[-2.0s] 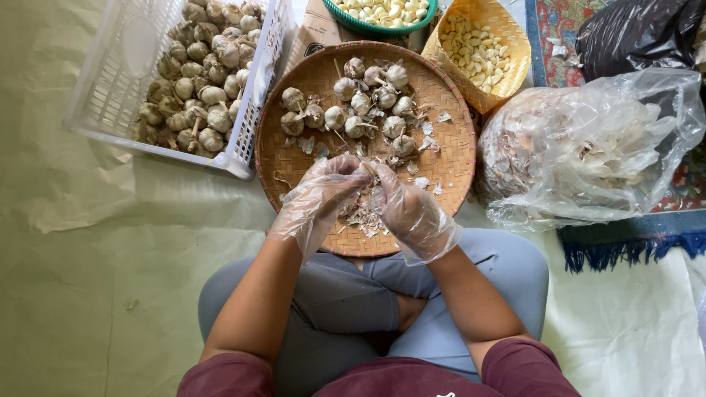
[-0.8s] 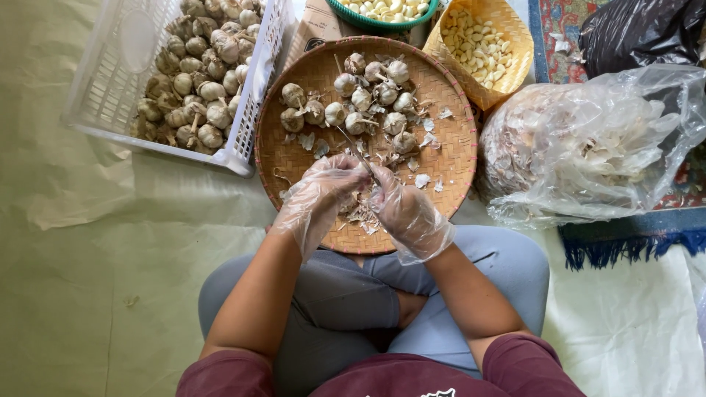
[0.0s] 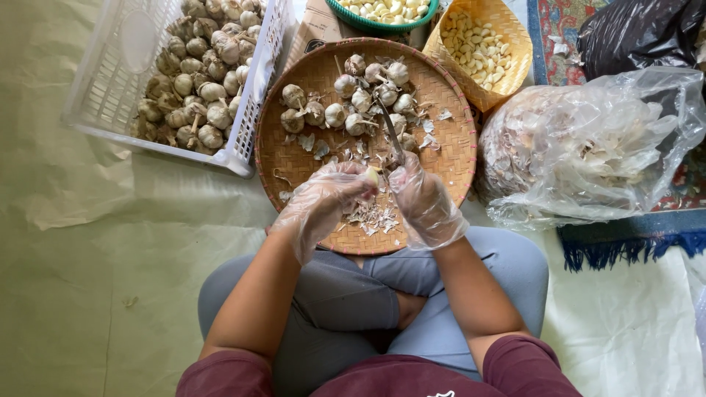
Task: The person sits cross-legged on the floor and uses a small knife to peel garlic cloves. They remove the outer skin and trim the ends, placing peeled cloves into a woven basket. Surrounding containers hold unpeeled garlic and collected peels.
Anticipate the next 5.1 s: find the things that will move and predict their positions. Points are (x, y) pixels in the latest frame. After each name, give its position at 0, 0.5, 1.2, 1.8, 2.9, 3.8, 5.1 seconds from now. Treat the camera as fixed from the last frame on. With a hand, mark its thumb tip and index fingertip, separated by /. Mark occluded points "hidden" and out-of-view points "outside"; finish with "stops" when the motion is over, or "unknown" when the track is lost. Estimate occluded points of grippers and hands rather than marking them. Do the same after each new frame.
small black-handled knife: (399, 157) (383, 172) (407, 159) (385, 173) (386, 170) (375, 173) (368, 169)
left hand: (374, 182)/(377, 178) (371, 178)/(371, 173) (386, 189)/(389, 184) (370, 179)/(383, 186) (369, 178)/(379, 178) (357, 155)/(360, 156) (376, 180)/(376, 188)
right hand: (409, 161)/(403, 173) (399, 171)/(396, 172) (406, 172)/(404, 162) (398, 187)/(388, 165) (390, 178)/(382, 164) (388, 183)/(377, 164) (389, 185)/(379, 170)

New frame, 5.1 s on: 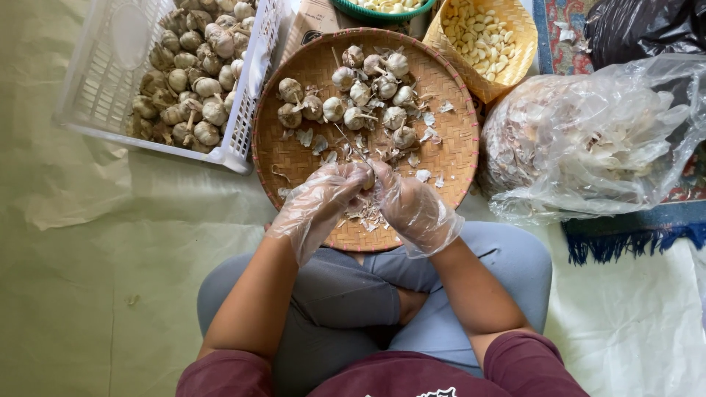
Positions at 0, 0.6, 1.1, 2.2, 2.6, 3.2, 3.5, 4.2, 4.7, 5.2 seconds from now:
small black-handled knife: (367, 165) (374, 166) (379, 161) (389, 158) (373, 167) (381, 171) (387, 168) (376, 173) (377, 171) (389, 167)
left hand: (375, 177)/(377, 184) (372, 165)/(372, 164) (367, 172)/(374, 166) (375, 169)/(372, 160) (362, 170)/(358, 172) (374, 184)/(370, 191) (368, 170)/(371, 183) (359, 173)/(364, 186) (369, 173)/(375, 179) (372, 172)/(370, 165)
right hand: (390, 181)/(379, 165) (392, 177)/(390, 154) (396, 186)/(388, 172) (392, 172)/(391, 145) (391, 179)/(395, 169) (390, 175)/(394, 163) (387, 173)/(391, 163) (388, 182)/(392, 172) (392, 174)/(394, 166) (402, 168)/(403, 164)

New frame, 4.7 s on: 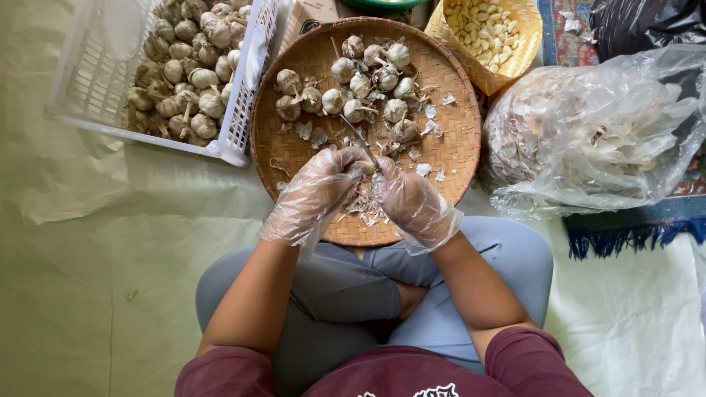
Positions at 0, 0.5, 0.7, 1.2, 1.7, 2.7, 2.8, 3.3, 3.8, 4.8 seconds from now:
small black-handled knife: (376, 165) (389, 161) (384, 167) (378, 165) (375, 167) (393, 161) (390, 161) (376, 167) (373, 163) (369, 163)
left hand: (368, 167)/(374, 173) (371, 166)/(369, 159) (370, 165)/(369, 155) (370, 164)/(368, 162) (366, 163)/(363, 160) (372, 177)/(366, 153) (365, 156)/(372, 157) (347, 150)/(365, 149) (371, 166)/(368, 166) (365, 156)/(362, 156)
right hand: (391, 168)/(394, 160) (401, 162)/(402, 158) (396, 179)/(392, 148) (391, 173)/(394, 162) (394, 175)/(387, 160) (396, 171)/(396, 153) (395, 172)/(395, 154) (391, 180)/(386, 166) (391, 182)/(400, 175) (387, 175)/(391, 164)

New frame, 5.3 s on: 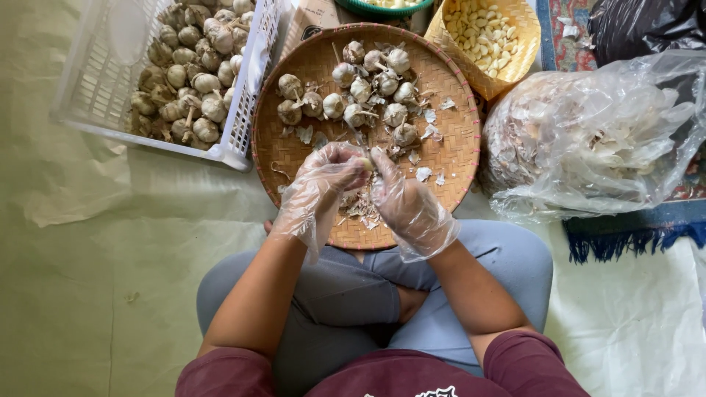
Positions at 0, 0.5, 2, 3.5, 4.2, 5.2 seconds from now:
small black-handled knife: (372, 164) (369, 162) (376, 165) (379, 161) (380, 160) (429, 152)
left hand: (371, 159)/(362, 161) (373, 161)/(365, 162) (374, 159)/(367, 158) (370, 162)/(369, 164) (344, 178)/(341, 173) (335, 149)/(324, 145)
right hand: (379, 183)/(379, 160) (390, 180)/(393, 180) (382, 175)/(380, 162) (372, 184)/(378, 175) (372, 163)/(372, 176) (426, 134)/(421, 142)

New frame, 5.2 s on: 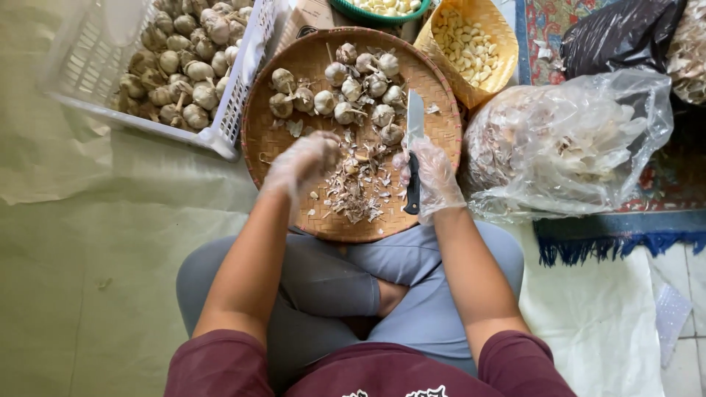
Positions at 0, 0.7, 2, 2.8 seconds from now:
small black-handled knife: (414, 152) (361, 155) (402, 159) (412, 143)
left hand: (324, 145)/(314, 139) (324, 184)/(328, 177) (371, 154)/(369, 137) (364, 144)/(364, 130)
right hand: (412, 135)/(406, 142) (354, 160)/(359, 165) (370, 156)/(379, 154) (405, 132)/(396, 135)

